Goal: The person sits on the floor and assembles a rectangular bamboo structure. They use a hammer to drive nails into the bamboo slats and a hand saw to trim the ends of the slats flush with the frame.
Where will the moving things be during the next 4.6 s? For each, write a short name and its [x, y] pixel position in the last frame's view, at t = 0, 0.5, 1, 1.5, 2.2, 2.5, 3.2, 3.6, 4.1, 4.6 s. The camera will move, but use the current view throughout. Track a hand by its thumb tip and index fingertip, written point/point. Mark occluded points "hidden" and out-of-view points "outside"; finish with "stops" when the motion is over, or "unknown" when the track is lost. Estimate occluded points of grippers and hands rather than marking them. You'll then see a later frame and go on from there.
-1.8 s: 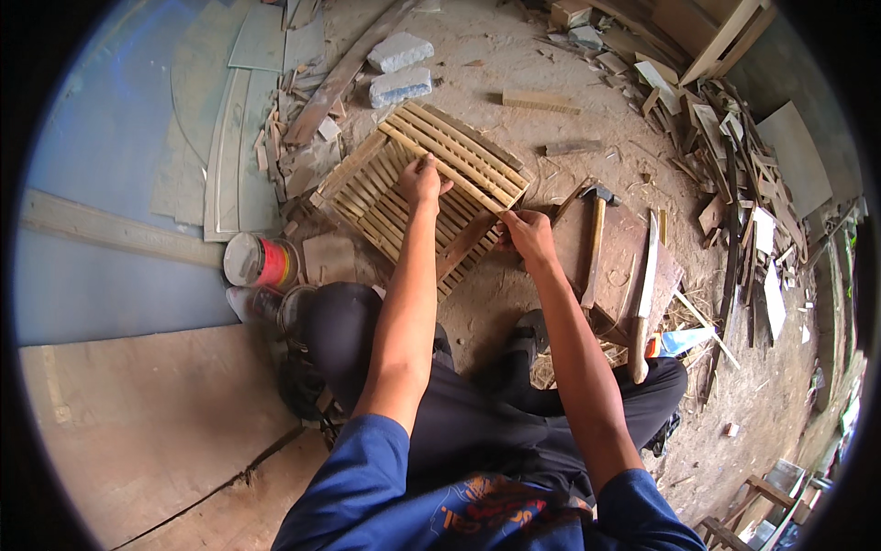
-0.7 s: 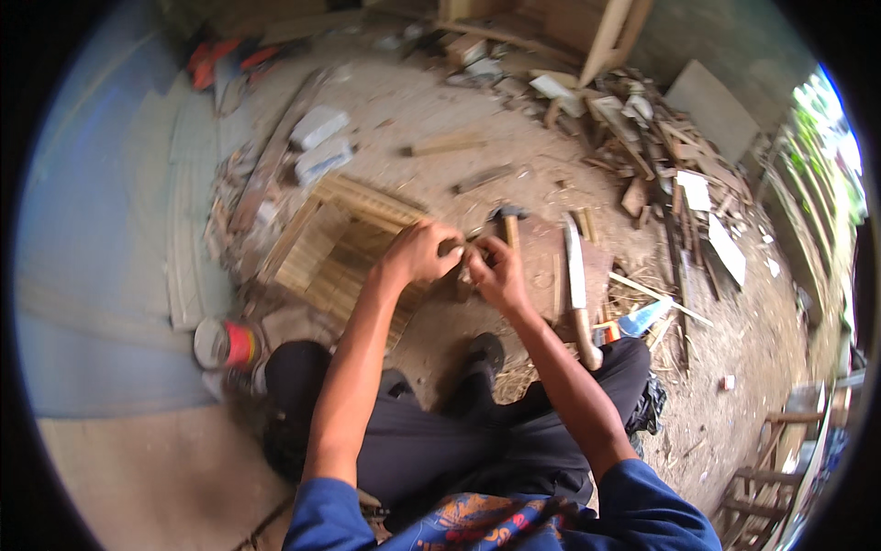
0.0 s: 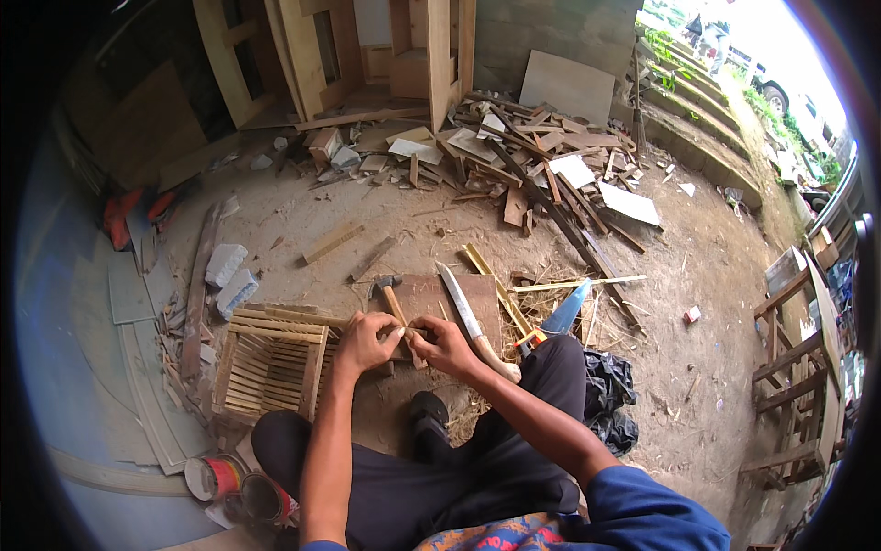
bamboo slat: [344, 325] [313, 340] [325, 354] [327, 352] [327, 356] [323, 353] [328, 360] [322, 359] [320, 358] [340, 357]
machete with wooden handle: [472, 324] [474, 323] [477, 320] [406, 341] [408, 353] [411, 353] [429, 304] [465, 319] [467, 323] [484, 305]
thin bamboo sliver: [452, 317] [452, 317] [452, 317] [452, 317] [452, 317] [452, 317] [452, 317] [452, 317] [452, 317] [493, 311]
left hand: [401, 331]/[397, 329] [374, 332]/[369, 330] [379, 327]/[374, 327] [381, 322]/[373, 323] [380, 322]/[375, 322] [378, 316]/[373, 320] [378, 317]/[378, 317] [366, 318]/[365, 313] [363, 329]/[357, 315] [384, 334]/[387, 317]
right hand: [411, 335]/[410, 334] [469, 330]/[494, 306] [474, 347]/[485, 346] [422, 389]/[431, 381] [424, 390]/[428, 383] [424, 390]/[431, 381] [432, 348]/[437, 335] [469, 347]/[477, 336] [464, 352]/[477, 328] [483, 332]/[493, 327]

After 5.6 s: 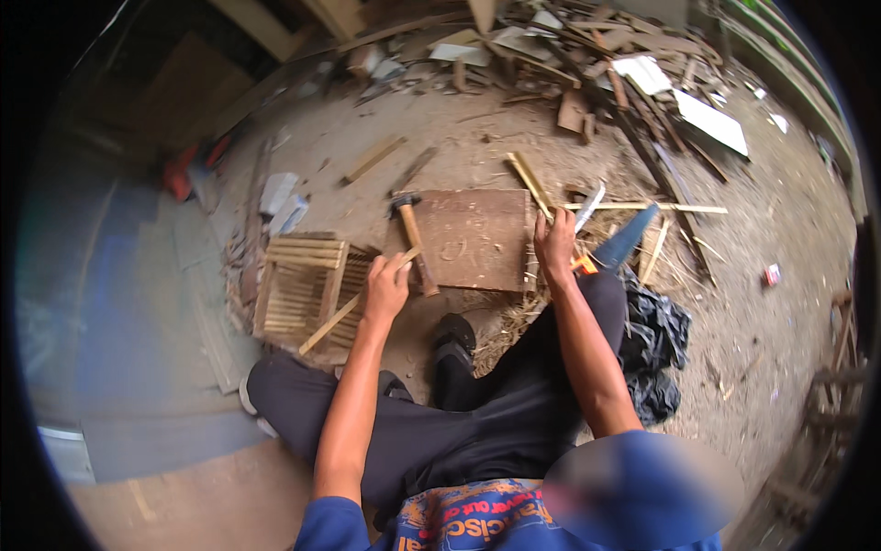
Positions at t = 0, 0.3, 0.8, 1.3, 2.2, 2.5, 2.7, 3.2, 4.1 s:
bamboo slat: [358, 298] [285, 296] [219, 308] [229, 319] [348, 184] [416, 246] [430, 252] [447, 256] [355, 150]
hammer with wooden handle: [414, 240] [411, 246] [379, 262] [321, 262] stops
hand saw with orange and yellow handle: [611, 251] [611, 251] [611, 251] [611, 251] [615, 260] [616, 258] [608, 256] [606, 265] [503, 268]
left hand: [406, 265]/[401, 254] [332, 248]/[322, 236] [229, 247]/[223, 241] [248, 272]/[243, 266] [422, 192]/[430, 176] [466, 234]/[473, 222] [481, 253]/[487, 240] [504, 254]/[501, 245] [364, 129]/[364, 121]
right hand: [540, 216]/[549, 211] [409, 272]/[426, 250] [410, 286]/[405, 271] [339, 284]/[337, 263] [578, 280]/[589, 278] [552, 295]/[561, 286] [551, 292]/[561, 286] [564, 297]/[575, 290] [529, 302]/[526, 305]

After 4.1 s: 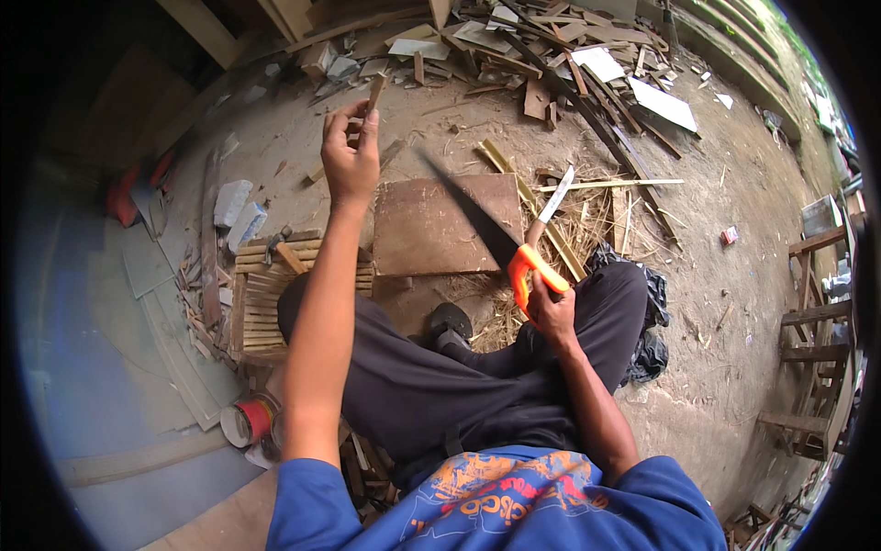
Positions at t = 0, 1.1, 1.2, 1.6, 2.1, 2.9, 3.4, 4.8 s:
bamboo slat: [361, 131] [442, 212] [444, 230] [458, 243] [460, 244] [466, 246] stops
hand saw with orange and yellow handle: [502, 248] [606, 258] [605, 267] [561, 274] [579, 260] [559, 275] [549, 266] [546, 276]
left hand: [373, 107]/[370, 100] [497, 184]/[496, 173] [506, 204]/[505, 194] [513, 236]/[514, 229] [511, 236]/[507, 227] [515, 241]/[518, 232] [521, 237]/[518, 231] [519, 250]/[518, 244]
right hand: [535, 277]/[530, 281] [597, 301]/[589, 296] [599, 309]/[591, 304] [565, 328]/[563, 327] [589, 313]/[573, 314] [566, 321]/[561, 333] [548, 309]/[548, 321] [548, 325]/[555, 340]

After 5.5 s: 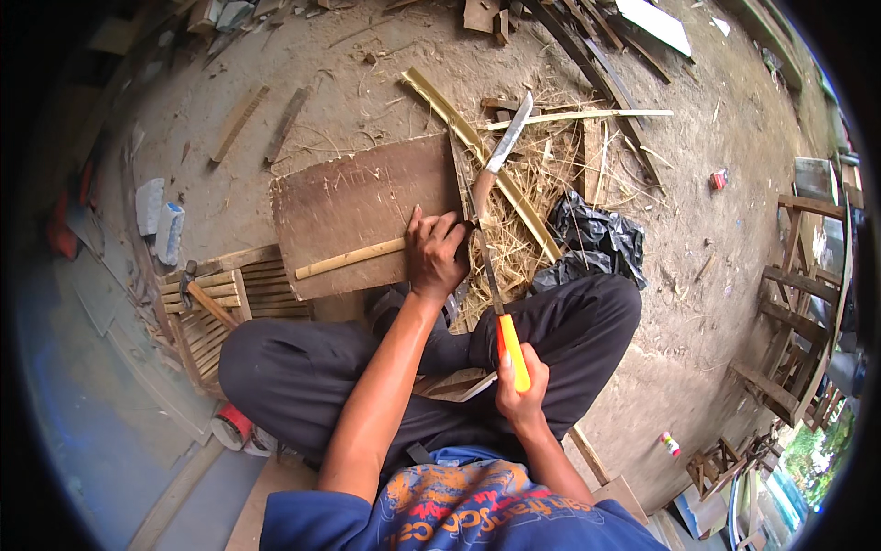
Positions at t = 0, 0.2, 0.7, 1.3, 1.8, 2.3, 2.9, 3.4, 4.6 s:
hand saw with orange and yellow handle: [497, 303] [501, 325] [496, 294] [496, 294] [520, 252] [497, 287] [492, 288] [497, 318] [501, 325]
left hand: [465, 239]/[461, 227] [464, 240]/[460, 231] [461, 234]/[456, 229] [465, 232]/[460, 232] [463, 226]/[459, 222] [426, 172]/[399, 154] [421, 168]/[395, 149] [431, 167]/[401, 146] [437, 168]/[407, 146]
right hand: [504, 359]/[509, 372] [504, 371]/[509, 383] [501, 350]/[508, 363] [504, 353]/[509, 367] [527, 313]/[521, 316] [499, 340]/[500, 346] [498, 350]/[504, 365] [501, 368]/[508, 383] [504, 377]/[509, 387]

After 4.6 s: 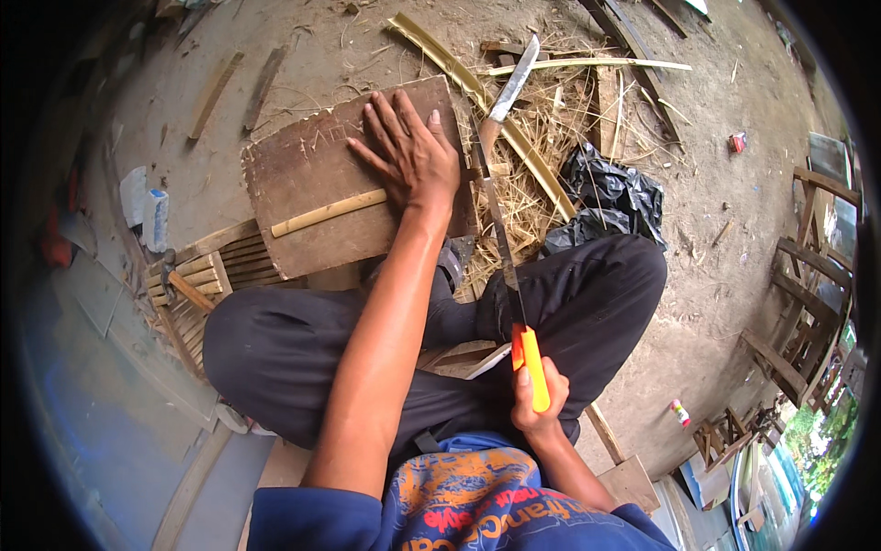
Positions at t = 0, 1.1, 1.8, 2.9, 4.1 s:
bamboo slat: [385, 196] [373, 197] [365, 205] [392, 189] [369, 195]
hand saw with orange and yellow handle: [513, 296] [554, 257] [530, 279] [506, 261] [530, 253]
left hand: [435, 115]/[397, 93] [456, 156]/[451, 143] [432, 147]/[409, 118] [440, 116]/[398, 100] [455, 173]/[449, 150]
right hand: [517, 357]/[523, 368] [538, 318]/[541, 326] [516, 336]/[528, 344] [505, 325]/[518, 344] [519, 317]/[519, 319]

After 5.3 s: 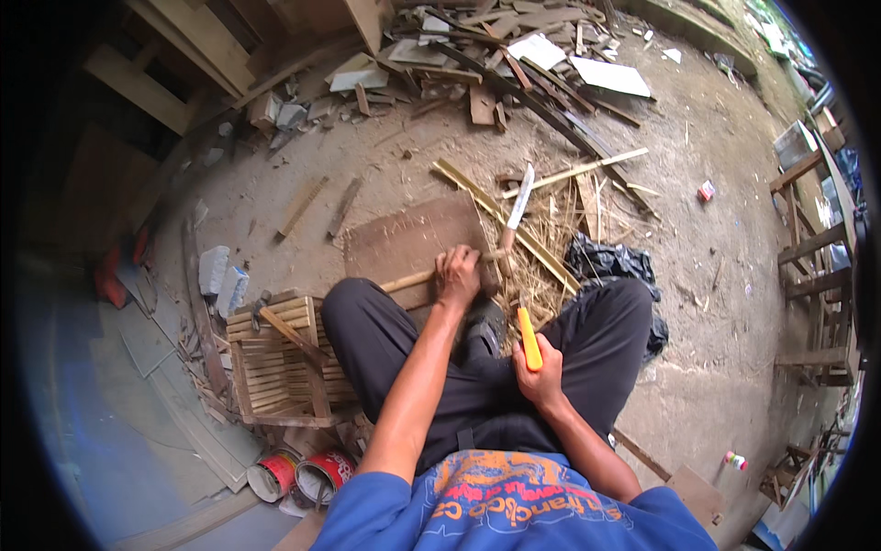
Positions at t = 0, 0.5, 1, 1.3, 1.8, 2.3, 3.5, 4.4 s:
bamboo slat: [429, 274] [436, 283] [435, 279] [439, 283] [444, 288] [444, 283] [438, 279] [417, 321]
hand saw with orange and yellow handle: [518, 299] [511, 297] [511, 292] [516, 297] [523, 316] [528, 323] [556, 305] [544, 250]
left hand: [475, 261]/[479, 253] [485, 274]/[481, 268] [465, 227]/[449, 213] [471, 230]/[450, 215] [478, 235]/[454, 218] [478, 233]/[454, 216] [465, 225]/[452, 214] [499, 286]/[495, 278]
right hand: [515, 342]/[527, 353] [510, 338]/[521, 349] [513, 337]/[519, 343] [519, 338]/[527, 352] [525, 359]/[535, 373] [532, 373]/[536, 377] [559, 354]/[562, 363] [572, 282]/[564, 301]

